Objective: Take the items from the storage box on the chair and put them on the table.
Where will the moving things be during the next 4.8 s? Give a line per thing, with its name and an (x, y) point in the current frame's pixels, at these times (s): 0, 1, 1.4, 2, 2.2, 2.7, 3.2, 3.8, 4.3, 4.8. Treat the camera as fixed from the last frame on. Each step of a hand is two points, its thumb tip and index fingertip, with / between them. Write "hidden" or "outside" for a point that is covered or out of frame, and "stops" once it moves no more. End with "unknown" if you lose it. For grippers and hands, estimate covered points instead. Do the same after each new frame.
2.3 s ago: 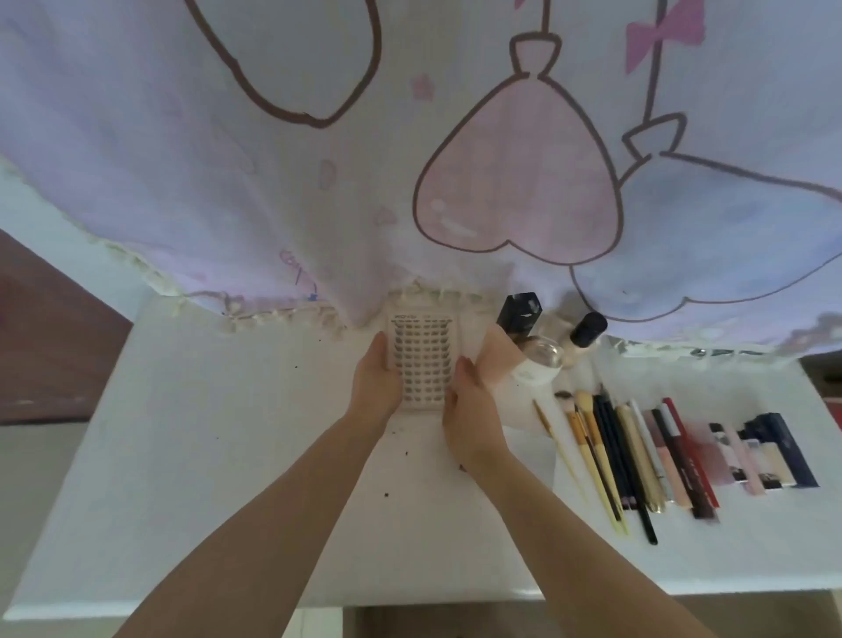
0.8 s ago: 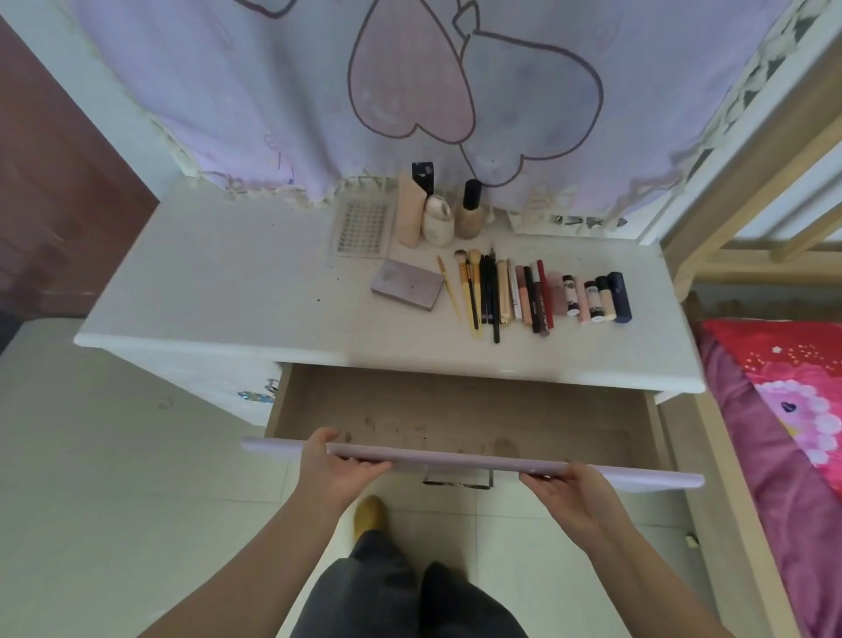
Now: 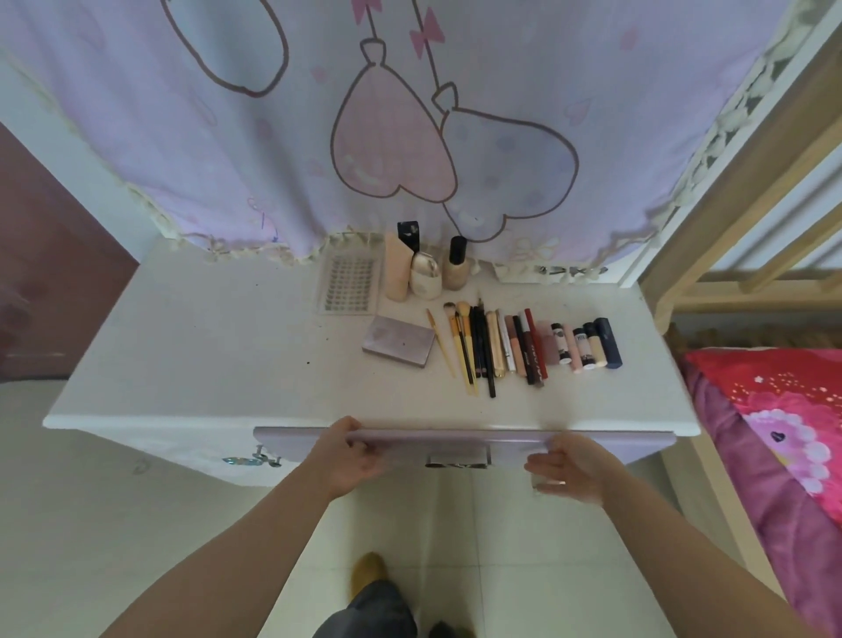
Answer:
lilac vanity drawer: (460, 445) (540, 429) stops
left hand: (367, 431)/(360, 437) (588, 477)/(593, 428) outside/(685, 635) outside outside unknown
right hand: (547, 454)/(535, 454) (637, 513)/(675, 500) outside unknown

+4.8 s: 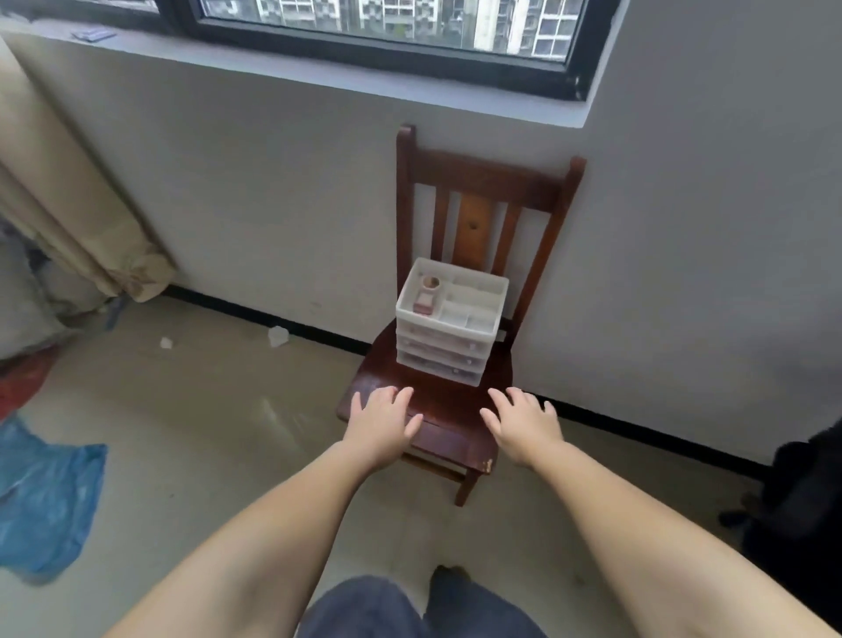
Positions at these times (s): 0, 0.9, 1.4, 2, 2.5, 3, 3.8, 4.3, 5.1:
pink blush case: (424, 303) (424, 303) (430, 301) (432, 289) (268, 464) outside hidden hidden hidden
small round white jar: (430, 283) (430, 283) (442, 276) (463, 282) (306, 412) outside hidden hidden hidden
left hand: (418, 413)/(409, 385) (416, 311)/(422, 299) (414, 324)/(423, 303) (441, 304)/(429, 288) (288, 467)/(248, 463) outside unknown
right hand: (484, 407)/(492, 387) (430, 284)/(429, 290) (445, 282)/(442, 276) (467, 290)/(465, 281) (321, 412)/(308, 404) outside unknown

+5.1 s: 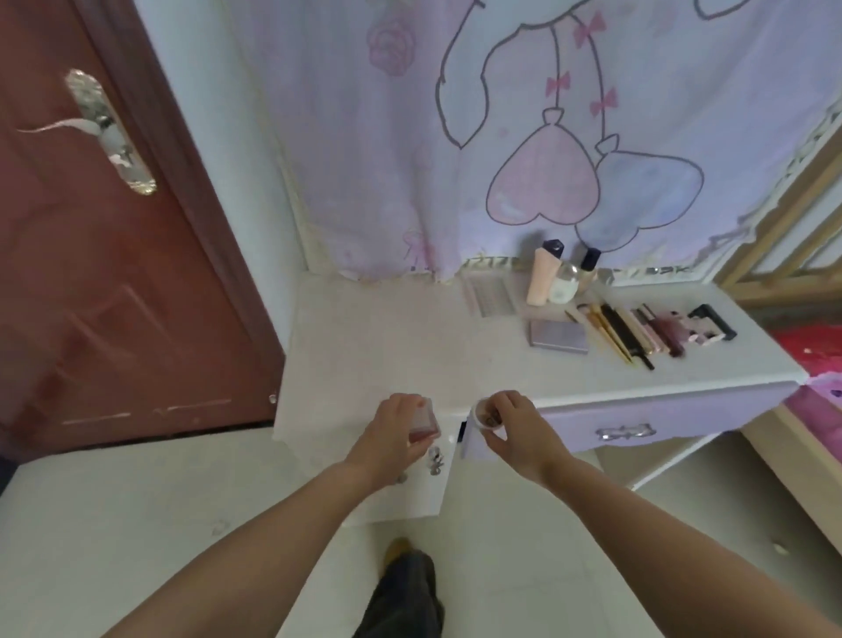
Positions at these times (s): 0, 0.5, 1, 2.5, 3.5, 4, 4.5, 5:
pink blush case: (422, 420) (460, 317) (460, 323) (477, 339) hidden hidden hidden hidden
small round white jar: (487, 414) (491, 331) (490, 331) (490, 331) hidden hidden hidden hidden
left hand: (434, 432)/(422, 398) (466, 333)/(459, 319) (463, 336)/(453, 319) outside unknown
right hand: (487, 426)/(490, 413) (493, 337)/(494, 331) (501, 370)/(499, 364) outside unknown

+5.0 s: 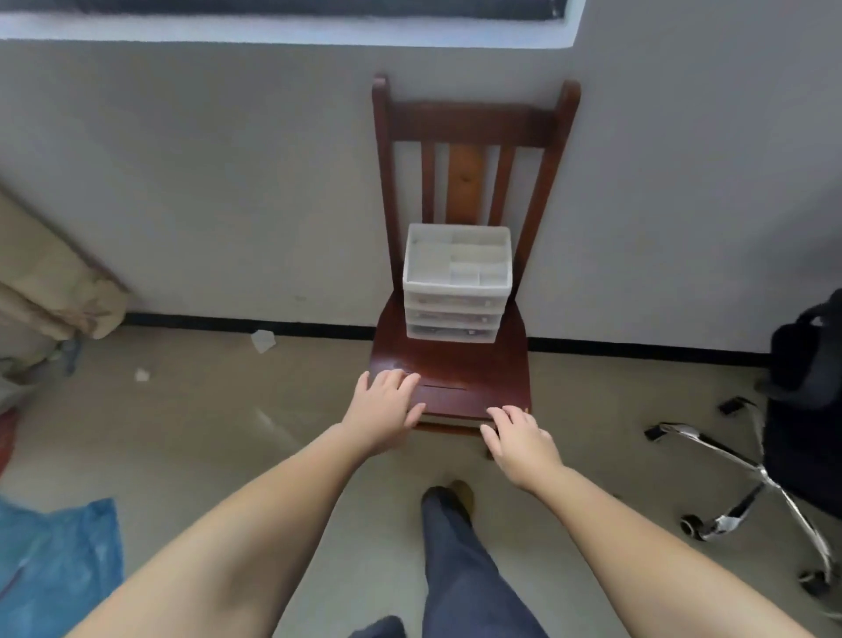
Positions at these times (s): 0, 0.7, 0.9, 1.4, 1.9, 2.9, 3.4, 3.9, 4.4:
dark eyeshadow palette: hidden hidden hidden (435, 293) (435, 293) (429, 353) (435, 313) (338, 331) outside
small clear-cased brown palette: hidden hidden hidden (468, 289) (468, 289) (463, 345) (457, 306) (371, 311) (271, 542)
clear plastic organizer drawer: (455, 303) (455, 303) (459, 305) (464, 333) (451, 334) (455, 331) (455, 299) hidden hidden
left hand: (422, 400)/(417, 370) (412, 309)/(425, 279) (412, 306)/(426, 278) (411, 305)/(427, 277) (427, 336)/(442, 319) (431, 367)/(434, 339) (434, 326)/(431, 297) (346, 346)/(323, 325) outside
right hand: (485, 423)/(490, 407) (452, 312)/(451, 298) (452, 318)/(454, 304) (448, 356)/(450, 339) (476, 325)/(465, 327) (461, 358)/(471, 338) (456, 320)/(465, 317) (384, 322)/(371, 305) (293, 541)/(234, 550)

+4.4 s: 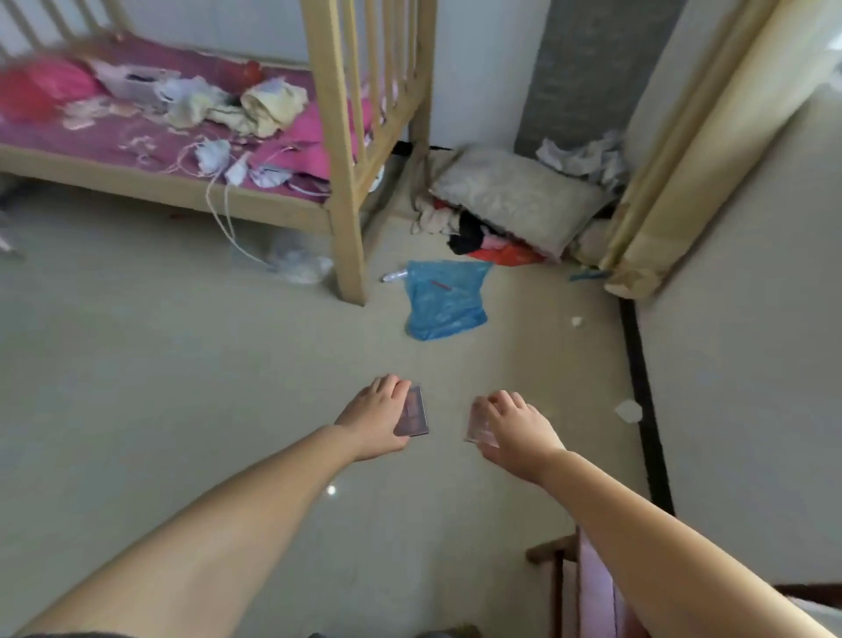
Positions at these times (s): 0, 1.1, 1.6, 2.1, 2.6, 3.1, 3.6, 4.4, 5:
dark eyeshadow palette: (412, 412) outside outside outside outside outside outside outside hidden
small clear-cased brown palette: (482, 421) outside outside outside outside outside outside outside hidden
left hand: (409, 430)/(407, 390) outside outside outside outside outside outside outside outside
right hand: (477, 438)/(475, 397) outside outside outside outside outside outside outside outside

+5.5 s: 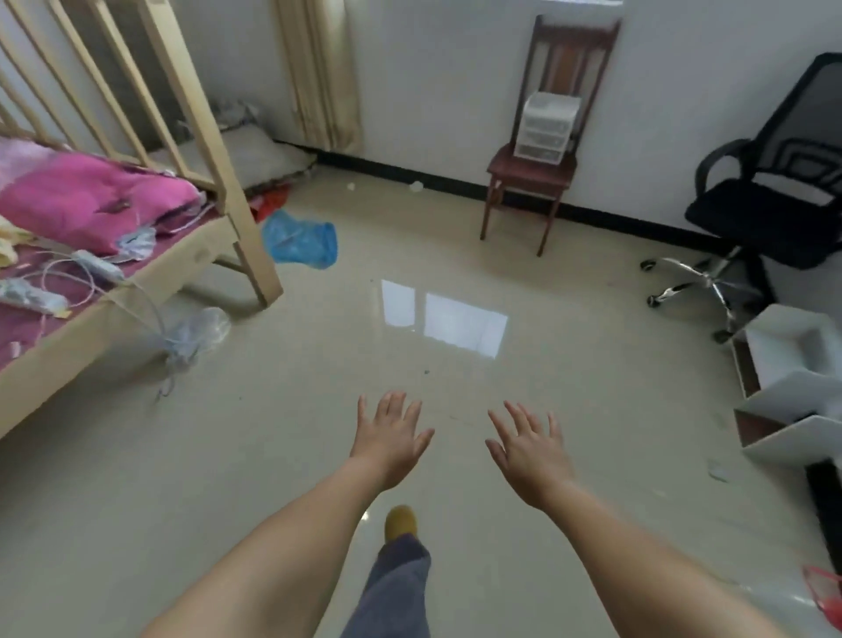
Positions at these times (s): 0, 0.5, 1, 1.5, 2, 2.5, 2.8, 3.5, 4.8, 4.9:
small white square case: hidden hidden hidden hidden hidden hidden hidden (526, 131) (521, 150) (524, 148)
left hand: (428, 423)/(415, 392) (483, 236)/(478, 223) (521, 157)/(515, 150) (522, 111)/(518, 107) (532, 105)/(533, 98) (524, 115)/(533, 112) (525, 120)/(532, 118) (526, 134)/(528, 137) (526, 145)/(525, 151) (527, 145)/(529, 148)
right hand: (491, 431)/(490, 401) (528, 255)/(534, 245) (563, 164)/(567, 160) (557, 124)/(562, 123) (551, 117)/(555, 119) (541, 138)/(539, 141) (537, 143)/(537, 140) (547, 135)/(542, 138) (539, 144)/(544, 154) (541, 143)/(549, 149)

